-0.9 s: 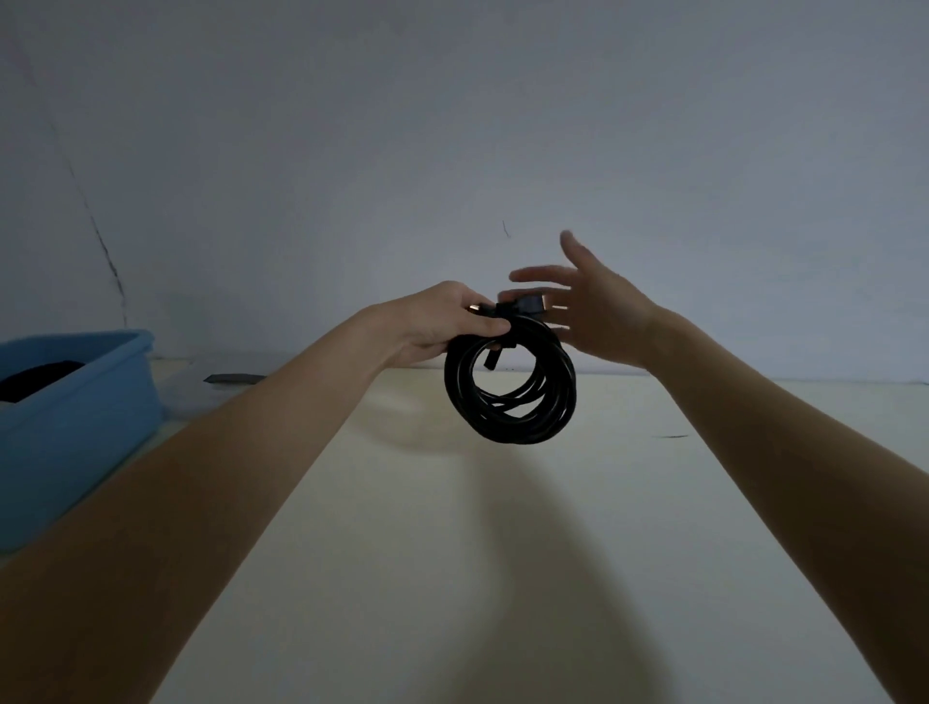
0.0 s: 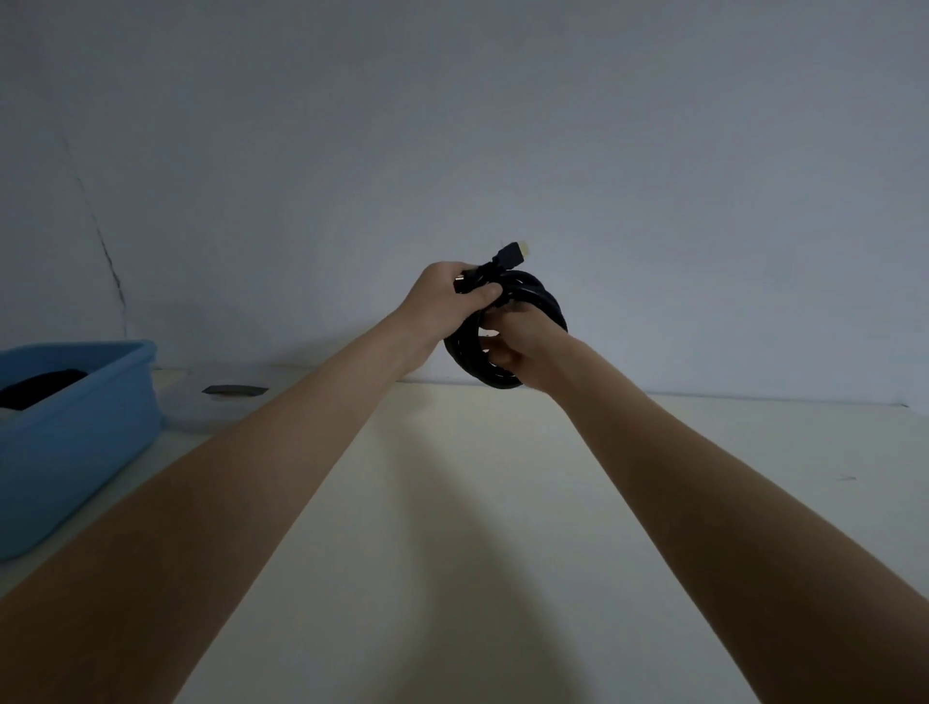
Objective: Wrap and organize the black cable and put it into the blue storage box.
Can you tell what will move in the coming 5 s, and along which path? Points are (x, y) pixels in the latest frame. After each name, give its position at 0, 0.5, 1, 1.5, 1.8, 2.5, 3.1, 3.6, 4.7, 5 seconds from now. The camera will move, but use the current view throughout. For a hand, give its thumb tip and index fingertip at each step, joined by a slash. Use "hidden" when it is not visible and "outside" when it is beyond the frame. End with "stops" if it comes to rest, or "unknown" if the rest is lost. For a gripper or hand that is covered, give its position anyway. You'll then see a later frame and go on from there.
coiled black cable: (505, 327) (476, 339) (481, 366) (490, 382) (488, 387) (108, 330) (34, 387) outside outside hidden
blue storage box: (68, 440) (68, 440) (68, 440) (68, 440) (68, 440) (68, 440) (68, 440) (16, 451) (114, 437) (117, 448)
translucent lid with grey handle: (232, 398) (232, 398) (232, 398) (232, 398) (232, 398) (232, 398) (232, 398) (232, 398) (298, 306) (109, 353)
left hand: (496, 288)/(500, 280) (476, 293)/(473, 302) (485, 311)/(473, 301) (494, 358)/(484, 332) (493, 343)/(474, 341) (71, 269)/(94, 286) (39, 377)/(32, 402) (97, 379)/(98, 372) (94, 420)/(129, 403) outside
right hand: (478, 316)/(464, 303) (487, 330)/(479, 334) (492, 341)/(482, 348) (490, 331)/(491, 343) (489, 279)/(484, 295) (152, 293)/(136, 276) (79, 356)/(96, 357) (242, 427)/(241, 409) (282, 285)/(304, 302) (135, 329)/(91, 331)

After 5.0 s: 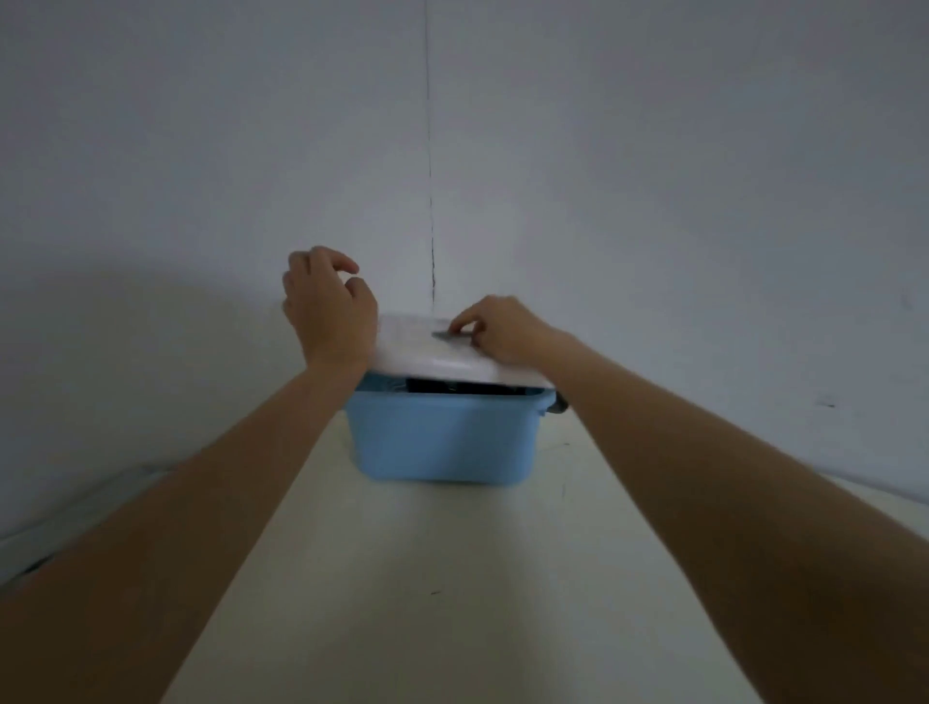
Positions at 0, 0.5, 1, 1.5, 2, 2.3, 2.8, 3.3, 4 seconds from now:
translucent lid with grey handle: (453, 350) (442, 368) (437, 366) (431, 365) (436, 371) (438, 368) (437, 370) (441, 370) (451, 351)
left hand: (335, 282)/(343, 268) (406, 349)/(421, 344) (404, 350)/(414, 344) (364, 348)/(385, 342) (447, 356)/(454, 335) (509, 360)/(509, 358) (501, 361)/(510, 369) (357, 362)/(327, 373) (437, 357)/(433, 354)
right hand: (481, 334)/(448, 330) (457, 349)/(441, 345) (451, 354)/(428, 350) (406, 354)/(416, 351) (456, 343)/(451, 350) (523, 366)/(535, 402) (539, 359)/(538, 357) (450, 363)/(440, 370) (441, 384)/(468, 364)

